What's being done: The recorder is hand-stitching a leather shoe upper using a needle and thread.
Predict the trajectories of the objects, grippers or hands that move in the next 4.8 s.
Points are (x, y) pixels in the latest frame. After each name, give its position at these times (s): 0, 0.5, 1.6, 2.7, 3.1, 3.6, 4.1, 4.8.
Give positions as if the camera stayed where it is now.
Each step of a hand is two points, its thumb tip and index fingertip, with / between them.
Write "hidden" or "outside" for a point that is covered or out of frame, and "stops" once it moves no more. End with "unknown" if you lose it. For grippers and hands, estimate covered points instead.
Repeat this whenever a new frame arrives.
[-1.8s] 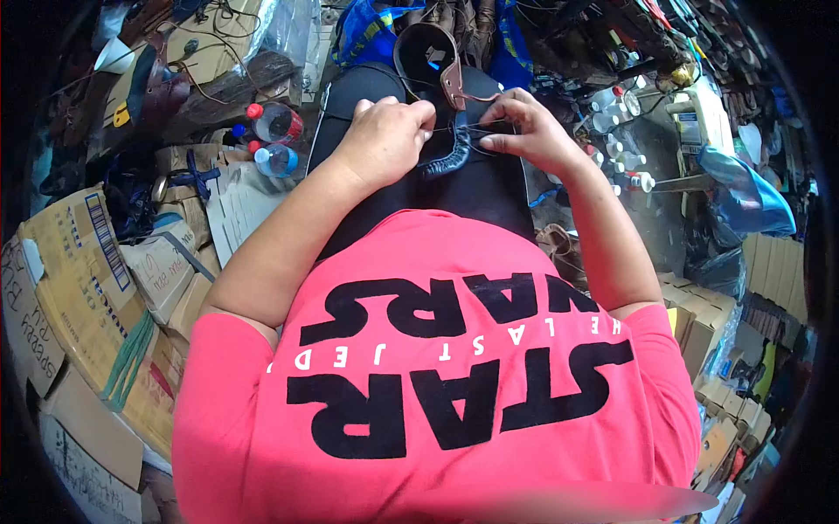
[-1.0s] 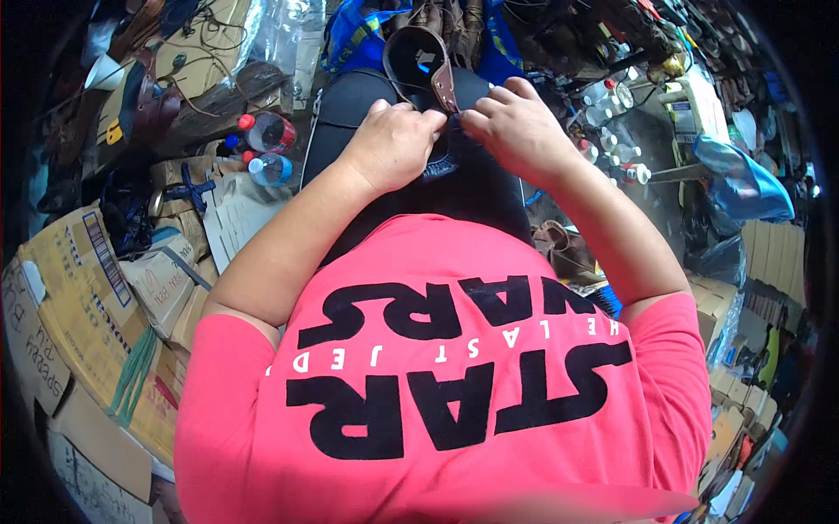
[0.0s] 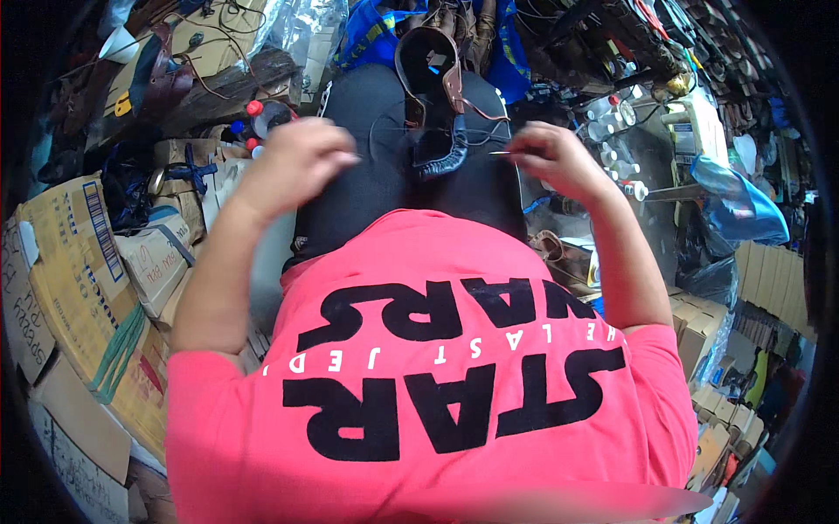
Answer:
dark stitching thread: (387, 130) (427, 131) (352, 83) (441, 134) (485, 130) (387, 114) hidden hidden
steel sewing needle: (503, 153) (513, 148) hidden hidden (526, 146) hidden hidden (481, 130)
left hand: (345, 158)/(342, 150) (390, 123)/(388, 83) (451, 128)/(462, 117) (410, 168)/(412, 138) (337, 48)/(338, 98) (306, 58)/(318, 87) (459, 119)/(464, 88) (456, 118)/(471, 109)
right hand: (514, 160)/(513, 155) (530, 159)/(520, 144) (482, 134)/(476, 127) (549, 136)/(535, 144) (540, 145)/(537, 146) (585, 146)/(562, 146) (479, 142)/(495, 139) (505, 145)/(493, 131)

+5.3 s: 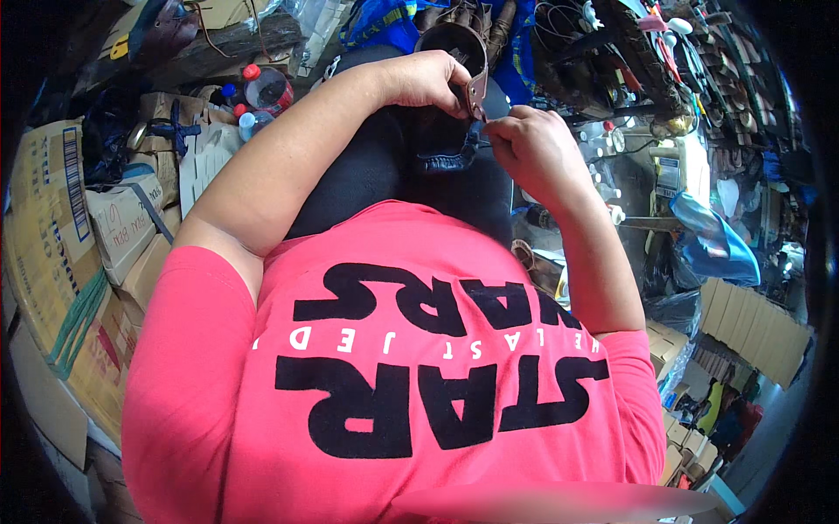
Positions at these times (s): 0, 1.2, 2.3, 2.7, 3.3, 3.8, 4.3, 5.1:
dark stitching thread: hidden (370, 117) (431, 126) hidden hidden hidden hidden (456, 121)
steel sewing needle: hidden hidden (424, 140) (448, 140) (443, 130) (444, 128) hidden hidden
left hand: (461, 123)/(472, 112) (271, 68)/(300, 48) (401, 140)/(404, 135) (419, 142)/(428, 135) (415, 126)/(427, 123) (417, 123)/(430, 120) (433, 123)/(443, 122) (441, 133)/(438, 115)
right hand: (497, 140)/(493, 134) (484, 153)/(476, 138) (482, 155)/(467, 139) (483, 154)/(470, 138) (490, 137)/(473, 130) (489, 138)/(472, 130) (487, 141)/(468, 131) (478, 136)/(469, 115)

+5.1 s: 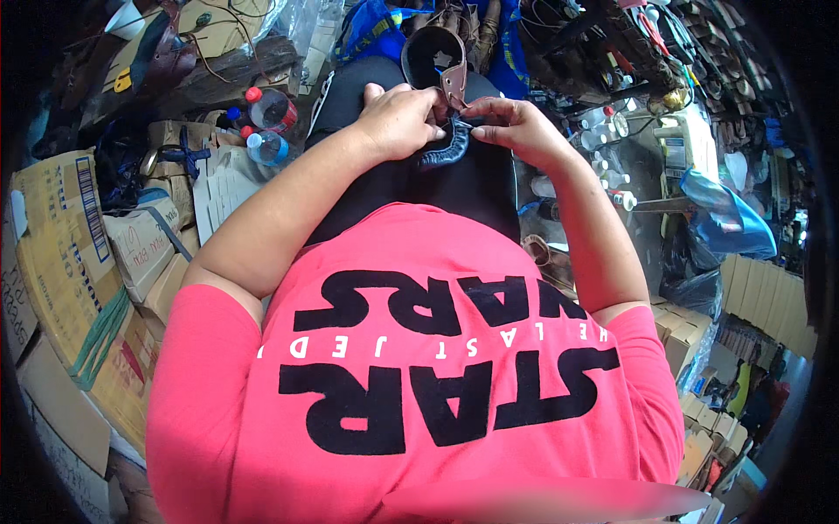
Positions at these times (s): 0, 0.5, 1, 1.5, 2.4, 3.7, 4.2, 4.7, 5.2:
dark stitching thread: (452, 122) (432, 127) (440, 124) (417, 80) (443, 133) (391, 96) (495, 149) (371, 126) hidden
steel sewing needle: hidden (464, 129) (468, 131) (464, 128) (481, 129) hidden hidden (524, 172) (468, 130)
steel sewing needle: hidden hidden hidden hidden (439, 135) (418, 138) hidden hidden hidden
left hand: (439, 135)/(434, 118) (412, 123)/(413, 111) (430, 101)/(426, 89) (433, 133)/(431, 120) (417, 133)/(418, 136) (377, 144)/(391, 139) (465, 186)/(454, 186) (292, 115)/(293, 88) (446, 128)/(451, 104)
right hand: (475, 134)/(464, 115) (473, 139)/(461, 121) (473, 139)/(461, 122) (470, 135)/(461, 122) (479, 136)/(478, 130) (511, 135)/(501, 128) (534, 91)/(515, 101) (547, 178)/(539, 168) (487, 131)/(479, 125)

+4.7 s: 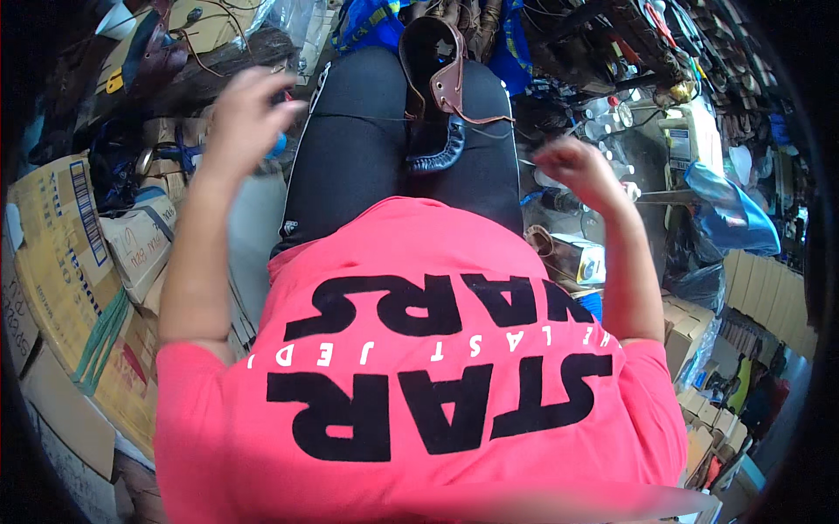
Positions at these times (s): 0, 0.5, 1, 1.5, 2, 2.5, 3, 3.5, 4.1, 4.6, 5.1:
dark stitching thread: (367, 118) hidden hidden hidden hidden hidden (381, 123) (406, 92) (368, 117) hidden hidden
steel sewing needle: (527, 162) (469, 120) hidden hidden hidden hidden hidden (524, 115) hidden hidden hidden
left hand: (284, 109)/(284, 80) (445, 118)/(451, 93) (442, 124)/(454, 114) (439, 126)/(457, 122) (437, 114)/(444, 101) (438, 108)/(448, 97) (336, 138)/(331, 129) (344, 33)/(338, 81) (298, 56)/(286, 98) (442, 108)/(437, 48) (454, 97)/(444, 92)
right hand: (551, 169)/(543, 158) (488, 121)/(480, 114) (482, 136)/(471, 127) (486, 146)/(468, 133) (476, 135)/(466, 129) (467, 128)/(465, 128) (631, 134)/(619, 131) (517, 138)/(524, 138) (527, 153)/(543, 163) (491, 121)/(495, 98) (487, 79)/(499, 75)

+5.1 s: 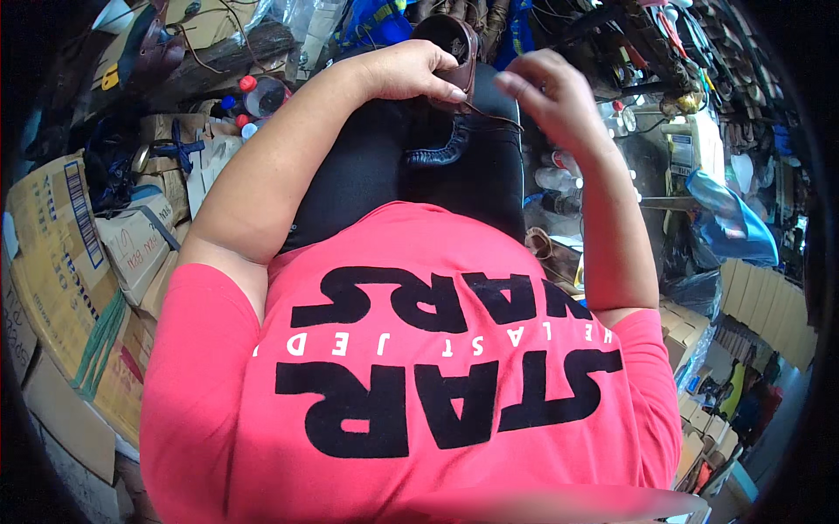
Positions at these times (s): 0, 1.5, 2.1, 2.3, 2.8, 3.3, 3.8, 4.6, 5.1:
brown and black leather shoe upper: (446, 89) (458, 101) (460, 103) (461, 103) (452, 92) (443, 95) (445, 93) stops
dark stitching thread: hidden hidden hidden hidden hidden (416, 126) (385, 94) (450, 115) (327, 87)
left hand: (461, 101)/(451, 94) (479, 111)/(481, 105) (479, 111)/(484, 107) (473, 116)/(483, 108) (454, 104)/(466, 85) (379, 103)/(401, 92) (357, 114)/(369, 100) (421, 115)/(435, 109) (426, 116)/(437, 111)
right hand: (495, 85)/(508, 80) (503, 134)/(497, 124) (506, 133)/(500, 123) (503, 134)/(499, 127) (482, 127)/(486, 120) (494, 128)/(483, 116) (498, 133)/(485, 117) (498, 119)/(482, 113) (497, 123)/(482, 113)

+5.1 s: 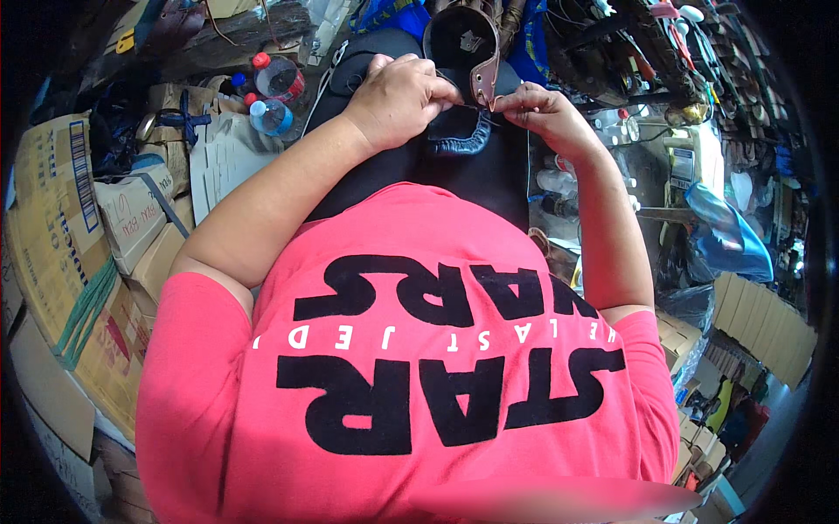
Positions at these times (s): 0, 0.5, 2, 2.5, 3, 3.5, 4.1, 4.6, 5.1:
dark stitching thread: (343, 68) (350, 69) (376, 61) (390, 54) (401, 86) (386, 99) (443, 114) (443, 116) hidden
steel sewing needle: (469, 107) hidden hidden hidden (345, 62) hidden hidden hidden hidden
left hand: (439, 103)/(451, 99) (445, 116)/(445, 107) (455, 113)/(449, 111) (432, 111)/(441, 110) (323, 58)/(326, 62) (146, 80)/(151, 87) (461, 97)/(474, 66) (466, 108)/(470, 93) (455, 110)/(465, 112)
right hand: (507, 117)/(494, 106) (496, 126)/(485, 112) (533, 93)/(540, 88) (499, 122)/(494, 117) (595, 100)/(586, 97) (673, 172)/(670, 164) (504, 107)/(499, 98) (496, 121)/(490, 111) (500, 133)/(483, 120)

